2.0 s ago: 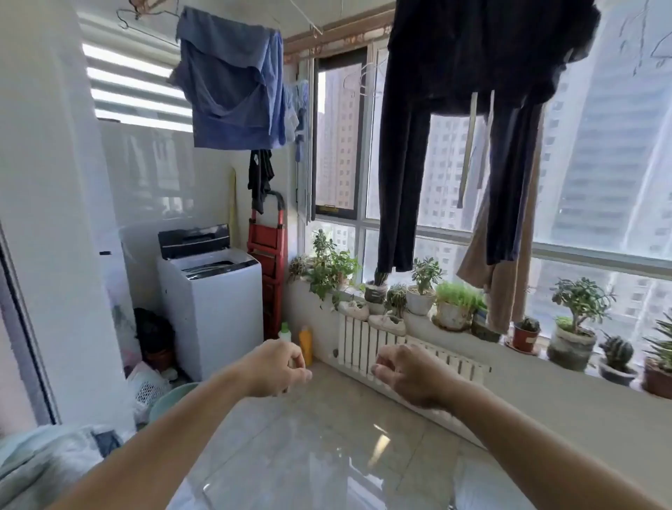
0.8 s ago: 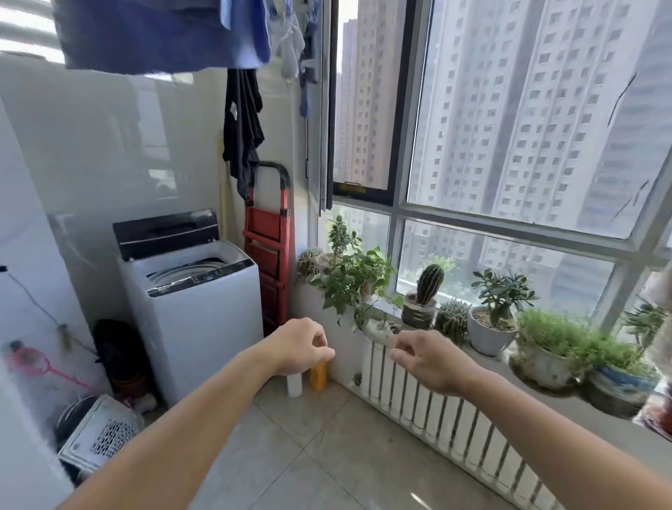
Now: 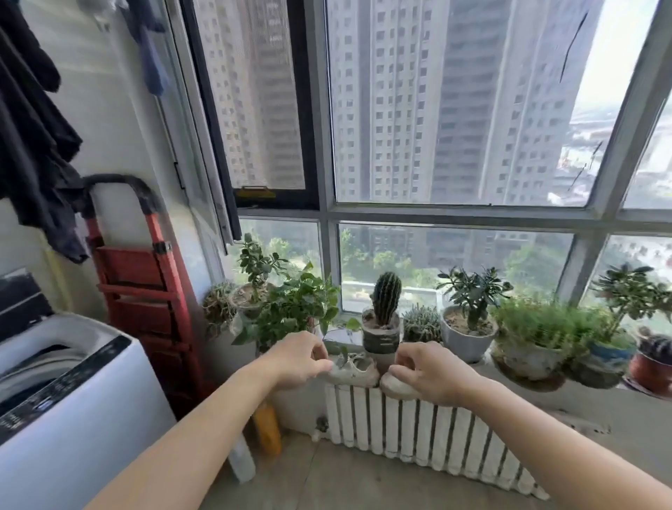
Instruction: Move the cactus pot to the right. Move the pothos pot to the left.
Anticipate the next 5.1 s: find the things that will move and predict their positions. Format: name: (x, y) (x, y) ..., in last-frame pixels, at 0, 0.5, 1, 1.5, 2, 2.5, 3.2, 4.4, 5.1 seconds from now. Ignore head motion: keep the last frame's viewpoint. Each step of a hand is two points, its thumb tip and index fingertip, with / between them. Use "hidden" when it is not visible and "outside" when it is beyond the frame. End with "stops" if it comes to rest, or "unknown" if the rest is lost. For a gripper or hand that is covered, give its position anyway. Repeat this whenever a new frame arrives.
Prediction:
tall cactus in a pot: (382, 321) (382, 321) (382, 321) (382, 323) (383, 324) (383, 319) (380, 315) (378, 297) (378, 297)
left hand: (334, 362)/(327, 366) (355, 313)/(350, 316) (358, 296)/(353, 297) (364, 322)/(361, 315) (374, 330)/(372, 324) (371, 327)/(369, 314) (366, 324)/(361, 317) (331, 269)/(334, 275) (291, 261)/(285, 278)
right hand: (390, 366)/(401, 375) (389, 312)/(395, 317) (376, 297)/(384, 303) (378, 328)/(397, 326) (380, 332)/(384, 320) (380, 325)/(383, 320) (376, 323)/(379, 318) (348, 282)/(351, 301) (302, 262)/(327, 282)

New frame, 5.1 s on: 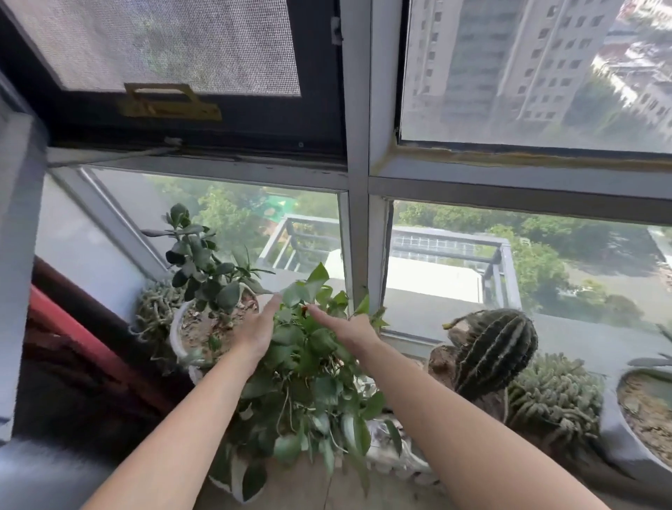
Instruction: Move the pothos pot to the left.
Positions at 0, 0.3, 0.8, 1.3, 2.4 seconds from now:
leafy pothos in a pot: (307, 363) (310, 357) (313, 362) (330, 372) (348, 375)
left hand: (279, 289)/(272, 305) (290, 292)/(308, 306) (297, 290)/(305, 307) (314, 299)/(325, 312) (319, 307)/(324, 327)
right hand: (306, 303)/(360, 315) (312, 298)/(342, 323) (309, 306)/(323, 329) (337, 320)/(349, 337) (376, 309)/(382, 333)

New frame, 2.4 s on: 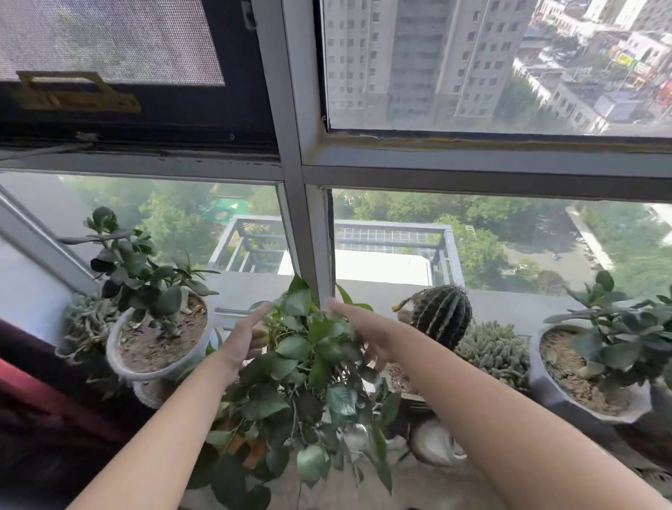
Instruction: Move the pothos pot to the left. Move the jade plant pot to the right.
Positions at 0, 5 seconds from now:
jade plant in a round white pot: (158, 324) (190, 330)
left hand: (269, 302)/(277, 323) (132, 355)/(165, 363)
right hand: (324, 298)/(334, 321) (236, 327)/(229, 333)

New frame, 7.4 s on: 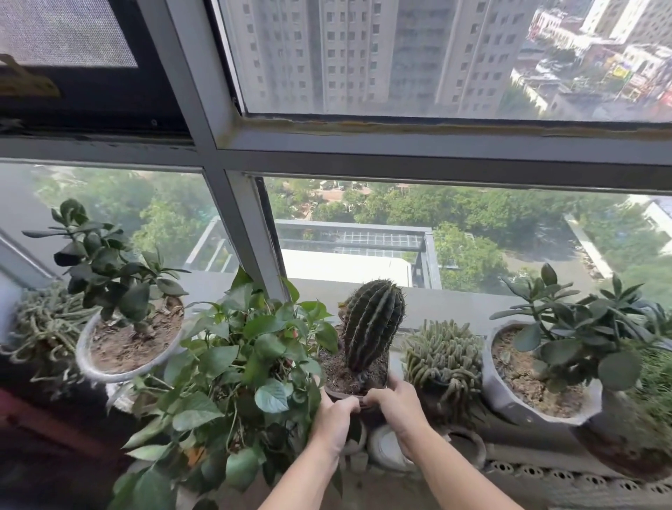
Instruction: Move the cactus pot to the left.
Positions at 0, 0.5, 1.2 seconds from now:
left hand: (359, 407)/(328, 375) (360, 407)/(332, 377) (374, 413)/(335, 381)
right hand: (365, 404)/(363, 380) (367, 399)/(365, 384) (389, 418)/(378, 410)

